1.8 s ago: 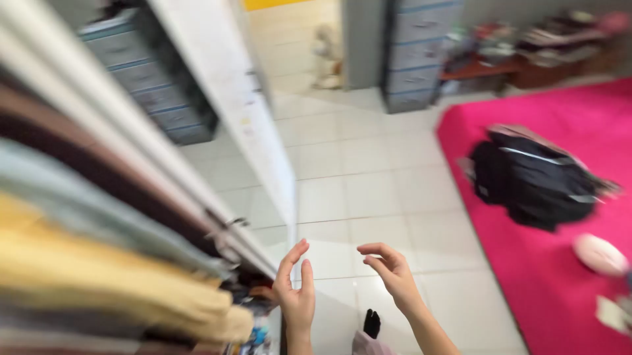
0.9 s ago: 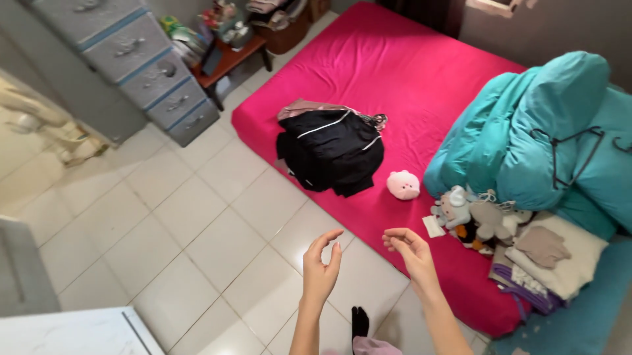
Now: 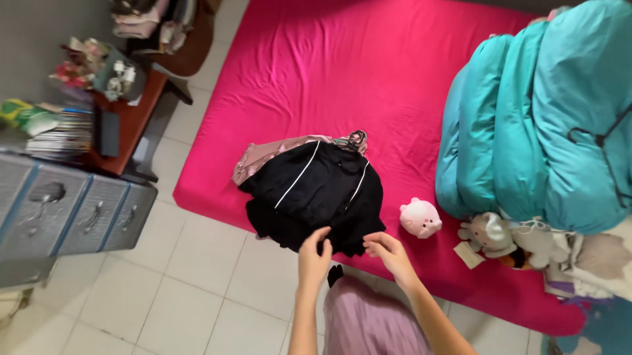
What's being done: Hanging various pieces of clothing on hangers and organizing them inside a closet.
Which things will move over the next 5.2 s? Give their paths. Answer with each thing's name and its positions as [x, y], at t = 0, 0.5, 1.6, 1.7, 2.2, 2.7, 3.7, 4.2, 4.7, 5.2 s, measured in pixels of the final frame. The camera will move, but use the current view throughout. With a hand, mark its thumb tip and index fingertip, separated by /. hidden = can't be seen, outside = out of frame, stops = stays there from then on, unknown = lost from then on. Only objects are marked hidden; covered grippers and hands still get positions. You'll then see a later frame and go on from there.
black white-piped garment on hanger: [316, 195] [316, 195] [315, 176] [311, 176] [311, 193] [303, 201] [344, 228] [390, 271] [409, 306] [426, 336]
left hand: [327, 239]/[327, 228] [317, 204]/[319, 197] [323, 199]/[324, 193] [320, 200]/[322, 194] [300, 194]/[286, 179] [282, 220]/[280, 213] [233, 273]/[231, 264] unknown
right hand: [371, 243]/[365, 240] [372, 205]/[373, 199] [365, 175]/[370, 171] [360, 185]/[365, 181] [363, 213]/[368, 207] [371, 217]/[374, 211] [431, 188]/[441, 177] outside unknown

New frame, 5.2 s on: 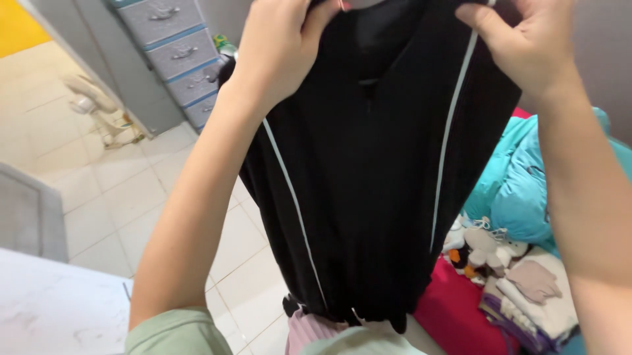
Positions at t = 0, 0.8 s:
black white-piped garment on hanger: [360, 168] [305, 205]
right hand: [471, 20]/[473, 7] [397, 88]/[405, 85]

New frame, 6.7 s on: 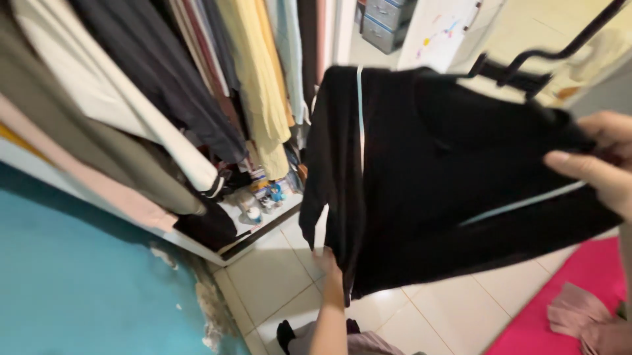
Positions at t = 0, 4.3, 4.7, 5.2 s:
black white-piped garment on hanger: [434, 177] hidden [155, 72] [106, 69]
dark navy jacket: [168, 79] [39, 32] [34, 36] [42, 90]
left hand: [325, 243]/[316, 241] outside outside [81, 11]/outside

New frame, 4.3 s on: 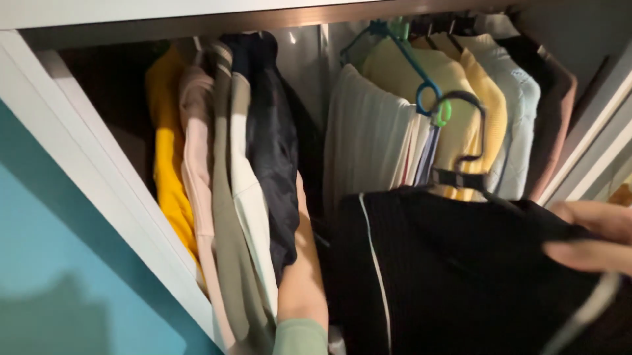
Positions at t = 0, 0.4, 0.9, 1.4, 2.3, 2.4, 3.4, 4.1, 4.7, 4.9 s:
black white-piped garment on hanger: hidden [417, 226] [369, 213] [406, 241] [318, 278] [307, 283] [356, 295] [488, 325] [345, 223] [330, 220]
dark navy jacket: [272, 158] [277, 164] [280, 206] [281, 222] [214, 346] [214, 346] outside [369, 318] [280, 251] [267, 264]
left hand: [328, 137]/[313, 132] [324, 134]/[313, 125] [312, 152]/[304, 141] [326, 194]/[321, 183] [361, 320]/[326, 313] [333, 329]/[310, 331] outside/[340, 350] outside/[418, 320] [249, 113]/[217, 51] [243, 123]/[211, 54]

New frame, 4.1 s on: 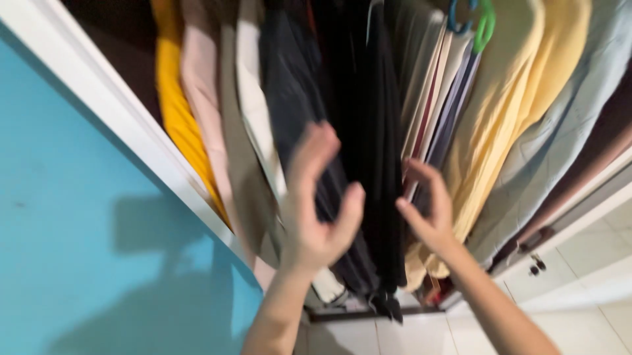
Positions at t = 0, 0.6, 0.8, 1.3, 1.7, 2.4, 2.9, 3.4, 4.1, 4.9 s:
black white-piped garment on hanger: [375, 158] [346, 112] [339, 111] [345, 141] [303, 112] [263, 131] [248, 136] [300, 103] hidden hidden
dark navy jacket: [301, 128] [292, 117] [277, 116] [256, 104] [222, 101] [150, 123] [150, 123] [150, 123] hidden hidden
left hand: [358, 183]/[327, 137] [292, 12]/outside [287, 20]/outside [326, 94]/[306, 60] [290, 107]/[270, 71] [287, 198]/[267, 186] [281, 219]/[271, 216] [364, 293]/[358, 277] outside outside
right hand: [396, 202]/[413, 161] outside [365, 3]/outside [341, 134]/[360, 103] [300, 186]/[306, 148] [315, 290]/[313, 270] [353, 322]/[346, 308] [397, 333]/[394, 322] outside outside

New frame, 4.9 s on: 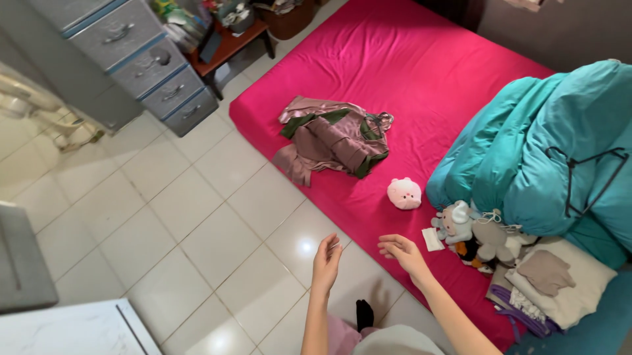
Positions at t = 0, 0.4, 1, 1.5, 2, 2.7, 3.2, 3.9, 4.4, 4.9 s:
mauve and green blouse on hanger: [334, 143] [334, 143] [334, 143] [334, 143] [352, 146] [348, 135] [339, 125] [340, 89] [349, 92] [383, 133]
left hand: [339, 246]/[335, 235] [326, 190]/[325, 181] [316, 143]/[316, 138] [331, 146]/[330, 142] [335, 146]/[334, 142] [335, 136]/[341, 125] [319, 133]/[322, 124] [298, 74]/[300, 61] [289, 38]/[283, 24] [371, 81]/[366, 82]
right hand: [385, 244]/[379, 239] [369, 199]/[365, 195] [367, 155]/[365, 153] [377, 168]/[379, 166] [387, 160]/[395, 155] [368, 171]/[370, 168] [371, 161]/[374, 157] [392, 72]/[393, 68] [413, 4]/[416, 1] [428, 62]/[431, 59]

